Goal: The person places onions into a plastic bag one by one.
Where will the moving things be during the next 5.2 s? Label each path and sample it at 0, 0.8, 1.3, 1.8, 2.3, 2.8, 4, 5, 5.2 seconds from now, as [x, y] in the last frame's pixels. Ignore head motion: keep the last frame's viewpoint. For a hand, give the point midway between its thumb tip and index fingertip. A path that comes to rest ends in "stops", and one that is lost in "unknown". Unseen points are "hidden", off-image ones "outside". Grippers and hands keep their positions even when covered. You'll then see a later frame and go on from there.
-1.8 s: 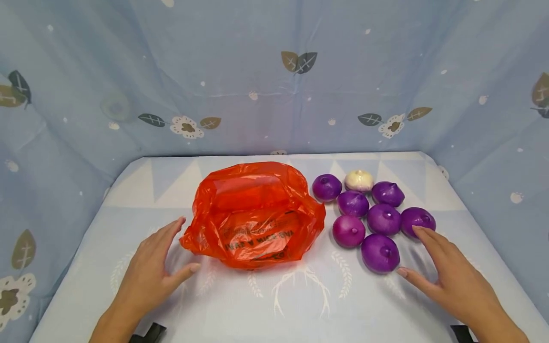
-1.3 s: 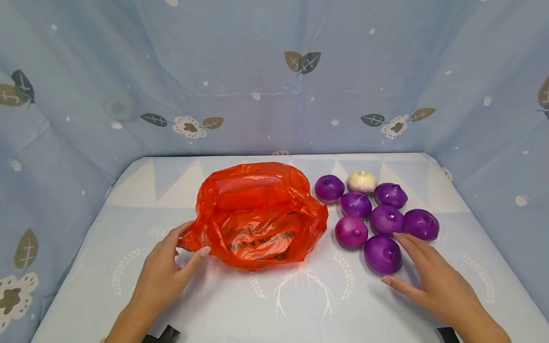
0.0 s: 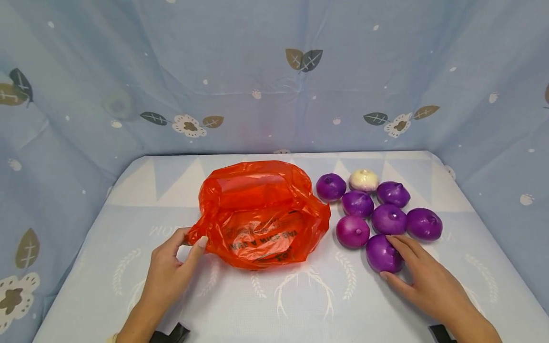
purple onion: [385, 253] [387, 252] [378, 245] [351, 238] [310, 235] [279, 240] [236, 213] [233, 198] [231, 193]
right hand: [382, 258] [386, 256] [378, 251] [351, 244] [311, 242] [278, 246] [229, 212] [226, 198] [226, 194]

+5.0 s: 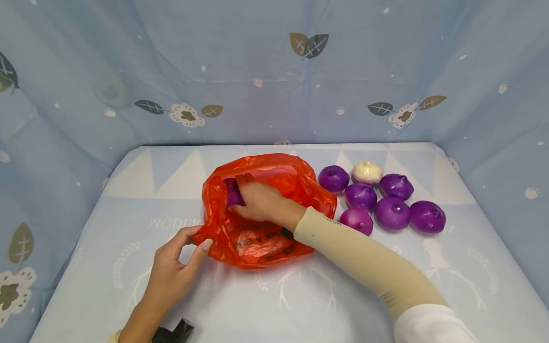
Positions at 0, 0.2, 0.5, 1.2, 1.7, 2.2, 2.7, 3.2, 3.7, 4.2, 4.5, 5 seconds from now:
right hand: [228, 194] [227, 189] [227, 188] [228, 193] [235, 195] [244, 207] [261, 227] [290, 245] [333, 236] [349, 225] [355, 226] [357, 229]

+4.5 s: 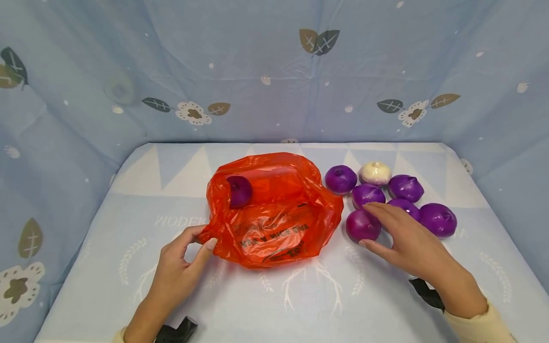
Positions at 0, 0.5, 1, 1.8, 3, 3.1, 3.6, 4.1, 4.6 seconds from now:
magenta onion: [363, 226] [363, 225] [361, 226] [357, 230] [356, 231] [355, 232] [347, 235] [319, 237] [270, 229]
right hand: [362, 228] [364, 230] [360, 228] [352, 232] [352, 233] [351, 235] [345, 236] [313, 239] [266, 235]

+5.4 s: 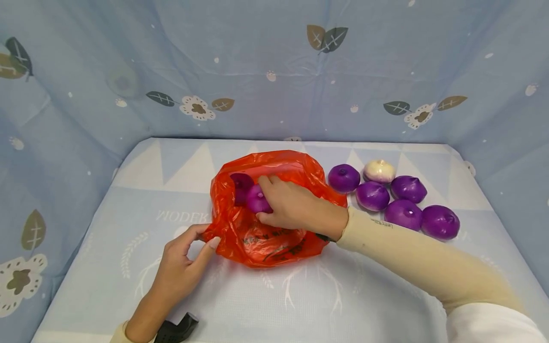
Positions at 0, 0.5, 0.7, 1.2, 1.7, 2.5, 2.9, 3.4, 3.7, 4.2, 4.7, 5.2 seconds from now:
magenta onion: [260, 200] [265, 183] [264, 181] stops
right hand: [256, 202] [263, 190] [264, 189] [261, 183] [257, 183] [269, 189] [262, 181] [262, 183] [267, 190] [273, 208] [293, 220] [344, 224]

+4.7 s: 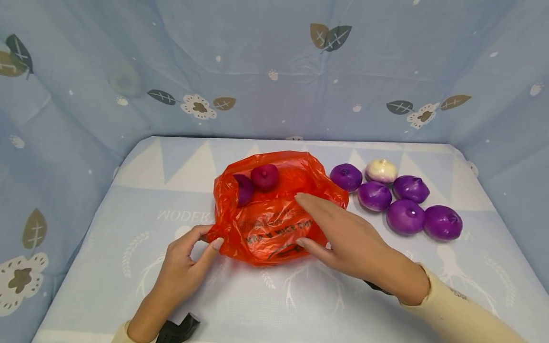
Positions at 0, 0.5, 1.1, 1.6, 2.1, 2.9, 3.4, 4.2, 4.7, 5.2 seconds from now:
right hand: [295, 220] [347, 225] [382, 221] [413, 218] [429, 216] [432, 216] [430, 214] [432, 220] [438, 218] [431, 217]

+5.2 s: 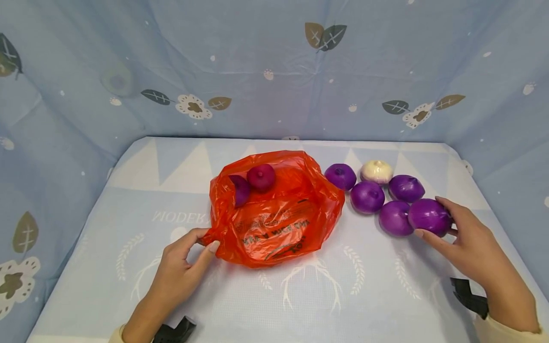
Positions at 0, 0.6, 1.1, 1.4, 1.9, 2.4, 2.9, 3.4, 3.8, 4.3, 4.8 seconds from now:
purple onion: [429, 218] [417, 217] [388, 222] [371, 219] [327, 222] [279, 228] [265, 224] [270, 216] [277, 190] hidden hidden
right hand: [426, 217] [414, 218] [386, 223] [371, 222] [325, 225] [276, 232] [263, 225] [274, 220] [283, 193] [288, 184] [284, 176]

